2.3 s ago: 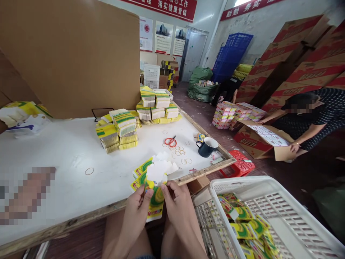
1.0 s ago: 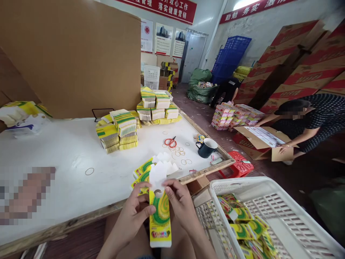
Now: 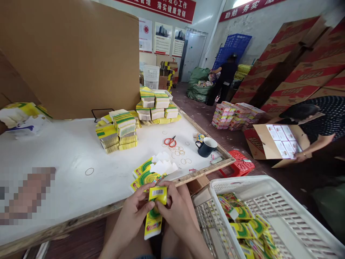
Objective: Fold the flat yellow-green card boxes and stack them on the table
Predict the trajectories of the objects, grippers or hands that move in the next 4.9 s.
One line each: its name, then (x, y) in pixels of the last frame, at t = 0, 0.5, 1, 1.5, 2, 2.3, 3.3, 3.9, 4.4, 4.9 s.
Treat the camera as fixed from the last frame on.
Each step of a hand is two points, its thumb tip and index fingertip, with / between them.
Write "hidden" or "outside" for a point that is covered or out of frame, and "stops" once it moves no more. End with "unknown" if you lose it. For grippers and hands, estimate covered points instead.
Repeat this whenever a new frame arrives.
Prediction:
yellow-green card box: (155, 212) (158, 213) (188, 201) hidden hidden hidden hidden hidden hidden hidden
yellow-green card box: (146, 181) (146, 181) (146, 181) (150, 180) (148, 185) (152, 196) (157, 200) (157, 203) (163, 216) (163, 213)
left hand: (156, 200)/(157, 181) (159, 201)/(158, 184) (167, 191)/(166, 177) (144, 182)/(143, 176) (148, 185)/(151, 183) (156, 190)/(160, 189) (155, 192)/(147, 181) (154, 197)/(152, 180) (161, 209)/(160, 199) (159, 202)/(153, 179)
right hand: (160, 202)/(159, 187) (164, 195)/(160, 185) (197, 191)/(193, 187) (188, 188)/(185, 185) (155, 186)/(155, 173) (159, 184)/(162, 178) (165, 187)/(163, 195) (165, 190)/(164, 181) (166, 190)/(164, 202) unknown

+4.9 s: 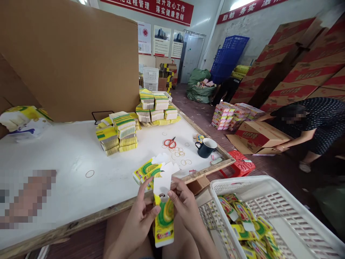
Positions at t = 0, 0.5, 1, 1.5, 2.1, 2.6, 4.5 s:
yellow-green card box: (164, 214) (160, 217) (161, 216) (159, 215) (163, 215) (187, 204) hidden
yellow-green card box: (153, 173) (153, 173) (153, 173) (153, 173) (153, 173) (153, 173) (170, 209)
left hand: (159, 203)/(153, 181) (158, 203)/(162, 185) (159, 203)/(160, 184) (159, 202)/(160, 185) (163, 202)/(164, 186) (168, 189)/(169, 179) (167, 197)/(174, 194)

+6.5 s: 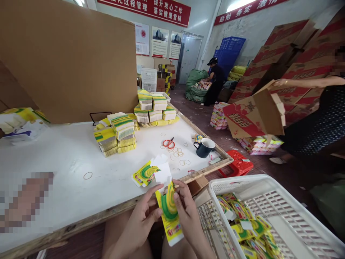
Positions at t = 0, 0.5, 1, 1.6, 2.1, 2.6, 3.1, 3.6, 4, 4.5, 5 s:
yellow-green card box: (169, 211) (169, 214) (169, 213) (168, 224) (167, 221) (165, 217) (167, 219) (169, 221) (207, 197) hidden hidden
left hand: (162, 206)/(162, 186) (165, 208)/(163, 190) (163, 205)/(163, 193) (162, 210)/(162, 195) (161, 209)/(158, 186) (163, 206)/(166, 188) (165, 205)/(165, 187) (166, 204)/(166, 187) (164, 182)/(164, 174) (148, 172)/(147, 168) (146, 170)/(145, 173)

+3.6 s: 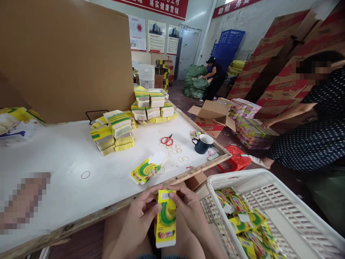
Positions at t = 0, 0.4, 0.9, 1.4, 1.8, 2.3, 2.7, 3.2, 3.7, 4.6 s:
yellow-green card box: (166, 218) (205, 194) hidden hidden hidden hidden hidden hidden hidden hidden
yellow-green card box: (146, 170) (146, 170) (146, 166) (145, 175) (146, 178) (153, 187) (159, 190) (162, 205) (166, 213) (164, 211)
left hand: (163, 202)/(163, 184) (162, 180)/(162, 172) (145, 170)/(145, 166) (143, 168)/(143, 171) (145, 171)/(142, 164) (150, 178)/(154, 171) (157, 187)/(150, 175) (159, 200)/(155, 182) (162, 206)/(159, 184) (163, 201)/(162, 184)
right hand: (172, 193)/(167, 186) (211, 190)/(207, 187) (184, 188)/(179, 184) (151, 179)/(145, 168) (153, 168)/(154, 164) (161, 176)/(166, 166) (166, 183)/(164, 189) (171, 192)/(168, 182) (175, 191)/(168, 183) (168, 198)/(165, 185)

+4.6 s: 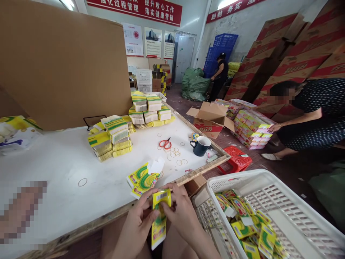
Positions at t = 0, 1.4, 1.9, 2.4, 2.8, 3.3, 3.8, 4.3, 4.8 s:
yellow-green card box: (146, 183) (151, 187) (163, 205) (158, 217) (160, 217) (162, 219) (162, 232) stops
left hand: (159, 207)/(159, 189) (149, 182)/(147, 184) unknown
right hand: (166, 204)/(162, 191) (179, 192)/(175, 187) (163, 203)/(165, 194) (168, 208)/(165, 208) (172, 211)/(170, 196) (171, 214)/(169, 196) (170, 215)/(164, 212) (167, 221)/(164, 207) (169, 218)/(167, 204)

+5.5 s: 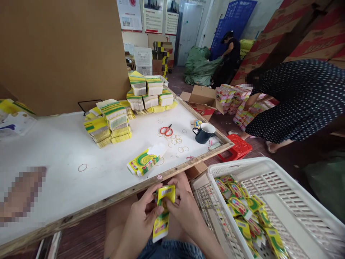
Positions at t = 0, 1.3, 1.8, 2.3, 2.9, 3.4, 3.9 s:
yellow-green card box: (143, 160) (143, 160) (143, 160) (143, 160) (144, 162) (144, 163) (169, 165)
left hand: (163, 203)/(162, 185) (121, 187)/(124, 182) (97, 185)/(103, 180) (120, 170)/(119, 158) (140, 172)/(140, 161) (135, 165)/(133, 159) (174, 162)/(172, 156)

